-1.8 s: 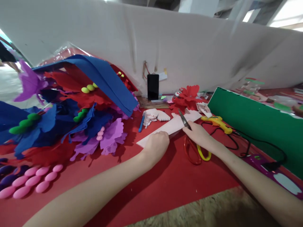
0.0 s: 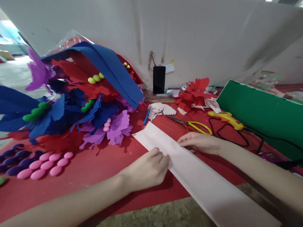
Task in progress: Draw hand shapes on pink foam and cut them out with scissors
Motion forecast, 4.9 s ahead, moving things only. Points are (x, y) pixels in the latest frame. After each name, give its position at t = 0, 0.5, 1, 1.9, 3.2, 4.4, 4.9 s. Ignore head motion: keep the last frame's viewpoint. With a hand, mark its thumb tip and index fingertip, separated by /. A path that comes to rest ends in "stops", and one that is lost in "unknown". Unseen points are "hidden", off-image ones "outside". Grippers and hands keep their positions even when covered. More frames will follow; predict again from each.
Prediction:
long pale pink foam strip: (190, 169) (183, 162) (178, 162) (181, 165) (189, 168) stops
blue marker pen: (147, 116) (147, 116) (147, 116) (147, 116) (147, 116) (172, 126) (173, 133)
clear marker cap: (144, 123) (144, 123) (144, 123) (144, 123) (144, 123) (158, 134) (162, 140)
left hand: (165, 165)/(167, 164) (159, 135)/(163, 145) (167, 137)/(171, 134) (170, 137)/(173, 135) (170, 157)/(171, 142) (161, 134)/(158, 126) (164, 142)/(165, 142)
right hand: (178, 147)/(178, 149) (179, 142)/(176, 140) (178, 136)/(174, 133) (180, 136)/(179, 124) (180, 138)/(173, 139) (173, 122)/(176, 125) (167, 134)/(166, 137)

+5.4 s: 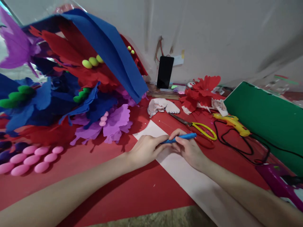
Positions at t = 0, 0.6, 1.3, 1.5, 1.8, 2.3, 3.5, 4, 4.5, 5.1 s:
blue marker pen: (180, 138) (174, 138) (176, 110) (170, 131) (162, 142) (161, 142) (160, 137) (162, 135) (165, 132) (164, 132)
clear marker cap: (163, 140) (161, 139) (161, 121) (161, 115) stops
left hand: (168, 144)/(168, 143) (163, 145)/(164, 123) (178, 178)/(182, 179) (173, 188)/(181, 181) (172, 192)/(180, 174) (171, 191)/(180, 174) (170, 190)/(180, 175) (170, 190)/(179, 174) (169, 182)/(175, 167) (166, 170)/(168, 153)
right hand: (173, 138)/(172, 140) (165, 143)/(169, 139) (166, 113)/(171, 109) (167, 126)/(162, 134) (162, 142)/(162, 142) (162, 141)/(164, 142) (162, 135)/(163, 136) (162, 133)/(163, 134) (165, 129)/(167, 130) (164, 131)/(164, 130)

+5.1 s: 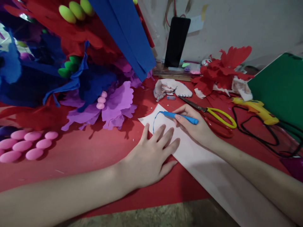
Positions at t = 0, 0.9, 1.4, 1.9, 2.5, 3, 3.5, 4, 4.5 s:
blue marker pen: (179, 117) (186, 117) (185, 118) (188, 120) (192, 120) (194, 121) (197, 125) (202, 125) (199, 130)
right hand: (175, 116)/(175, 116) (183, 116)/(185, 117) (181, 117)/(183, 118) (184, 119)/(186, 120) (188, 118)/(189, 119) (190, 120)/(191, 120) (192, 123)/(193, 124) (198, 123)/(198, 126) (194, 126)/(194, 128)

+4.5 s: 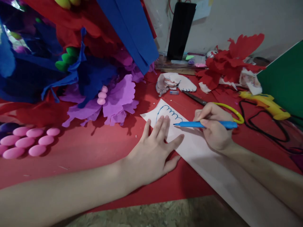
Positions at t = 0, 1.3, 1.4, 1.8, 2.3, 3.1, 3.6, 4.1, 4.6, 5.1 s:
long pale pink foam strip: (212, 165) (212, 165) (212, 165) (212, 165) (212, 165) (212, 165) (202, 164) (200, 166) stops
blue marker pen: (205, 125) (212, 114) (210, 108) (208, 117) (207, 122) (216, 122) (213, 130) (212, 132) (216, 134) (216, 131)
left hand: (179, 156)/(181, 136) (180, 156)/(181, 137) (181, 157)/(182, 137) (180, 151)/(175, 133) (176, 147)/(175, 133) (176, 145)/(172, 133) stops
right hand: (199, 121)/(200, 123) (207, 109)/(207, 112) (207, 103)/(201, 104) (190, 114)/(195, 116) (190, 120)/(198, 125) (196, 117)/(195, 119) (185, 131)/(196, 133) (186, 134)/(195, 135) (188, 136)/(197, 139) (189, 133)/(201, 136)

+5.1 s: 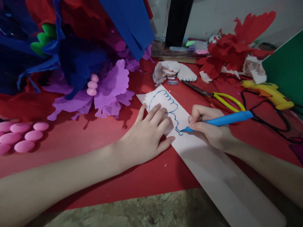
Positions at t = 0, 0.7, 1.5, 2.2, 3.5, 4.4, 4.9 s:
long pale pink foam strip: (199, 158) (199, 158) (196, 159) (194, 149) stops
blue marker pen: (217, 122) (206, 125) (189, 110) (193, 109) (185, 85) (239, 102) (213, 103)
clear marker cap: (173, 82) (173, 82) (173, 82) (173, 82) (172, 79) (139, 90) (152, 95)
left hand: (174, 138)/(169, 125) (175, 139)/(167, 118) (172, 136)/(163, 97) (172, 137)/(160, 98) (160, 126)/(178, 133) (173, 115)/(173, 127) (139, 106)/(145, 101)
right hand: (188, 125)/(200, 127) (179, 126)/(188, 128) (166, 114)/(174, 115) (172, 118)/(181, 120) (175, 85)/(175, 82) (212, 89)/(197, 97) (195, 95)/(190, 101)

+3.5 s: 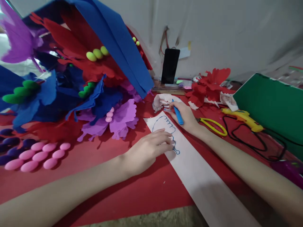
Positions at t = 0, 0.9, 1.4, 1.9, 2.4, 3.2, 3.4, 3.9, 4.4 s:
blue marker pen: (178, 113) (206, 130) (194, 130) (197, 127) (229, 119) (205, 129) (204, 131) (176, 115) (166, 108)
clear marker cap: (168, 109) (144, 120) (153, 124) (163, 128) (173, 132) (178, 136) (178, 135) (167, 135) (159, 138)
left hand: (159, 146)/(174, 152) (169, 138)/(169, 147) (143, 130)/(147, 125) (147, 136)/(150, 134) (171, 131)/(168, 132) (175, 137)/(182, 144) (175, 136)/(180, 144) (171, 125)/(176, 136) (165, 117)/(172, 126)
right hand: (170, 113)/(170, 111) (191, 121)/(182, 126) (182, 123)/(180, 127) (186, 122)/(183, 126) (209, 113)/(211, 122) (191, 127)/(189, 132) (189, 130)/(187, 135) (178, 126)/(181, 129) (150, 156)/(157, 173)

